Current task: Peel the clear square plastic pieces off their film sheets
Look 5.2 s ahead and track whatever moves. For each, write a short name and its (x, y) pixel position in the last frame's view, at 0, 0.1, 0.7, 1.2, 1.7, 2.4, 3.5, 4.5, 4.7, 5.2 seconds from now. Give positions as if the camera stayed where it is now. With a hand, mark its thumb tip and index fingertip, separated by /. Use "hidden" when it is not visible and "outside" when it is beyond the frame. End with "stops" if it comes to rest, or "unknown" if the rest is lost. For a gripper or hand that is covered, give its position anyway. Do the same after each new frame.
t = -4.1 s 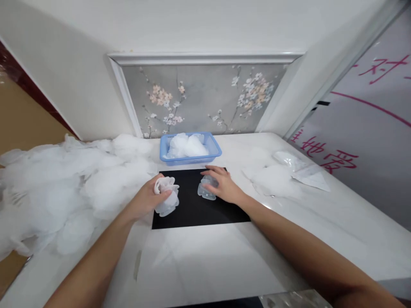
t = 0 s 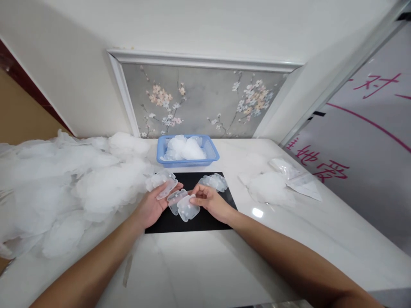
stack of clear plastic pieces: (162, 184) (163, 183) (170, 190) (170, 194) (165, 190) (167, 192) hidden hidden hidden hidden
clear square plastic pieces: (187, 208) (189, 203) (216, 208) (213, 210) (215, 207) (210, 202) (216, 207) (212, 222) (212, 221) (217, 211)
clear square plastic piece: hidden hidden hidden hidden hidden hidden (194, 204) (181, 213) (181, 209) (190, 199)
clear square plastic piece: hidden hidden hidden hidden hidden hidden hidden (171, 207) (167, 197) (168, 192)
left hand: (169, 183)/(176, 183) (171, 187)/(174, 180) (164, 179)/(178, 180) (165, 178)/(181, 182) (156, 174)/(176, 176) (154, 175)/(179, 179) (139, 190)/(147, 190) (172, 215)/(174, 202) (175, 197)/(170, 194) (165, 186)/(167, 183)
right hand: (191, 199)/(195, 195) (194, 197)/(196, 192) (204, 190)/(200, 191) (199, 191)/(198, 192) (200, 186)/(203, 196) (205, 190)/(205, 183) (199, 185)/(202, 201) (184, 213)/(184, 201) (187, 206)/(190, 205) (196, 195)/(193, 188)

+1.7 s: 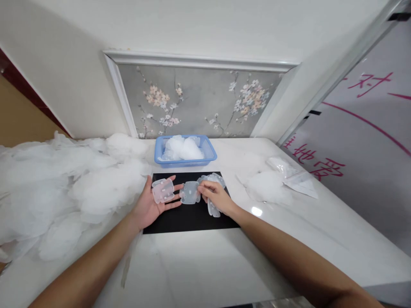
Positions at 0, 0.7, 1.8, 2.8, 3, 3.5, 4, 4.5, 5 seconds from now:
clear square plastic pieces: (213, 207) (207, 201) (213, 207) (210, 222) (210, 221) (215, 210) stops
clear square plastic piece: hidden hidden (191, 204) (179, 213) (179, 210) (187, 199) (197, 203) (198, 205) (195, 204)
clear square plastic piece: hidden hidden hidden (169, 208) (165, 198) (165, 193) (168, 194) (171, 196) (173, 197)
left hand: (153, 174)/(174, 176) (152, 176)/(177, 179) (137, 192)/(144, 191) (170, 215)/(172, 203) (172, 197)/(168, 194) (163, 186)/(164, 183) (161, 182)/(167, 183) (164, 184)/(171, 186) (164, 183)/(173, 186)
right hand: (197, 186)/(201, 196) (202, 190)/(202, 183) (197, 186)/(200, 201) (182, 213)/(182, 201) (185, 206)/(188, 205) (193, 195)/(190, 188) (201, 192)/(199, 197) (197, 195)/(207, 194) (198, 193)/(198, 188)

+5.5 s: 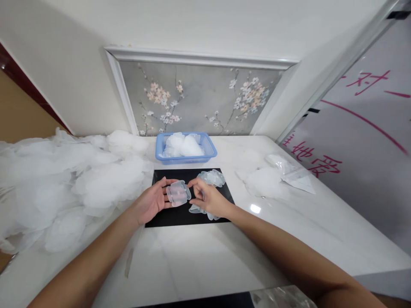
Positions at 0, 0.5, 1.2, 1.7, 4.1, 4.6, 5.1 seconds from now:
clear square plastic pieces: (209, 212) (214, 203) (221, 195) (219, 196) hidden hidden hidden
clear square plastic piece: (179, 193) (191, 186) (202, 179) (199, 178) hidden hidden hidden
small stack of clear plastic pieces: hidden hidden (169, 195) (179, 207) (176, 189) stops
left hand: (167, 177)/(178, 182) (132, 189)/(140, 179) (167, 185)/(170, 185) (184, 220)/(188, 202) unknown
right hand: (191, 201)/(187, 190) (198, 179)/(198, 186) (206, 171)/(212, 177) (203, 173)/(213, 175) unknown

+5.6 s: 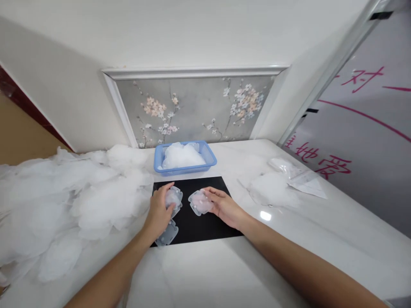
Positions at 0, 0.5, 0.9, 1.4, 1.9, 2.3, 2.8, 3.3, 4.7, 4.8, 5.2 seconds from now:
clear square plastic piece: (200, 202) (201, 201) (196, 202) (193, 209) (201, 197) (211, 189) (206, 196) (205, 196) (209, 193) stops
clear square plastic piece: hidden hidden (186, 216) (185, 223) (190, 211) (190, 207) (191, 206) (190, 208) (181, 207) (180, 205) (178, 204)
left hand: (172, 202)/(173, 184) (171, 195)/(168, 189) (187, 210)/(187, 218) (189, 209)/(191, 216) (190, 206)/(190, 217) (220, 301)/outside (184, 215)/(192, 214) (185, 219)/(192, 219) (158, 187)/(180, 188) (157, 187)/(178, 187) (158, 186)/(176, 186)
right hand: (204, 190)/(204, 194) (208, 196)/(203, 189) (200, 205)/(196, 195) (198, 219)/(186, 205) (207, 204)/(202, 189) (219, 198)/(214, 180) (208, 193)/(211, 194) (216, 179)/(207, 186) (212, 189)/(203, 188) (214, 187)/(204, 187) (221, 182)/(209, 180)

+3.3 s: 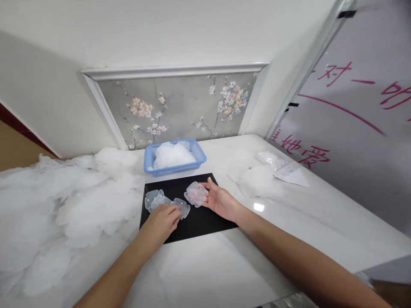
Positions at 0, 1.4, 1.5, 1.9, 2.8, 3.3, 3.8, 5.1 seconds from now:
clear square plastic piece: (158, 235) (158, 235) (158, 235) (158, 235) (158, 235) (158, 235) (161, 234) (190, 208)
clear square plastic piece: (196, 194) (198, 192) (197, 194) (197, 194) (215, 215) hidden hidden (216, 208)
clear square plastic piece: (180, 208) (171, 207) (170, 206) (168, 204) hidden hidden hidden hidden
left hand: (177, 219)/(184, 218) (147, 190)/(170, 189) (147, 190)/(169, 188) (147, 189)/(167, 187) (148, 197)/(156, 191) (163, 207)/(159, 204) (151, 188)/(160, 189) (150, 189)/(167, 190)
right hand: (205, 177)/(197, 185) (200, 188)/(193, 187) (202, 185)/(194, 186) (209, 180)/(198, 179) (197, 202)/(195, 204) (174, 230)/(176, 234) (178, 227)/(171, 232) (193, 195)/(192, 197)

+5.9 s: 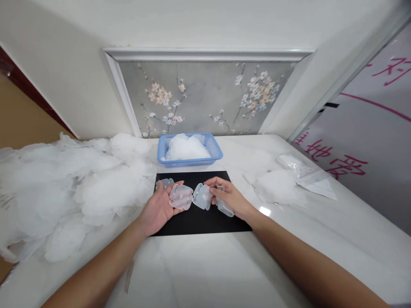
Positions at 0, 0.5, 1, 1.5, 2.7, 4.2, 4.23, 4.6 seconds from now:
small stack of clear plastic pieces: (181, 197) (181, 197) (188, 203) (188, 211) (193, 189) (199, 183) (206, 178) hidden
clear square plastic piece: (202, 196) (221, 203) (212, 214) (212, 217) (209, 215) (217, 208) (223, 205) hidden
clear square plastic piece: (225, 206) (227, 206) (218, 219) (219, 222) (213, 219) (221, 213) (227, 210) hidden
left hand: (163, 178)/(183, 181) (163, 179)/(183, 182) (169, 181)/(191, 186) (188, 197)/(184, 203) (184, 196)/(187, 193) (172, 199)/(180, 188) (169, 197)/(177, 184) (162, 191)/(168, 180)
right hand: (208, 188)/(205, 186) (207, 184)/(204, 188) (194, 195)/(192, 196) (192, 200)/(194, 204) (199, 202)/(193, 202) (212, 192)/(207, 193) (216, 187)/(212, 188) (252, 180)/(254, 183)

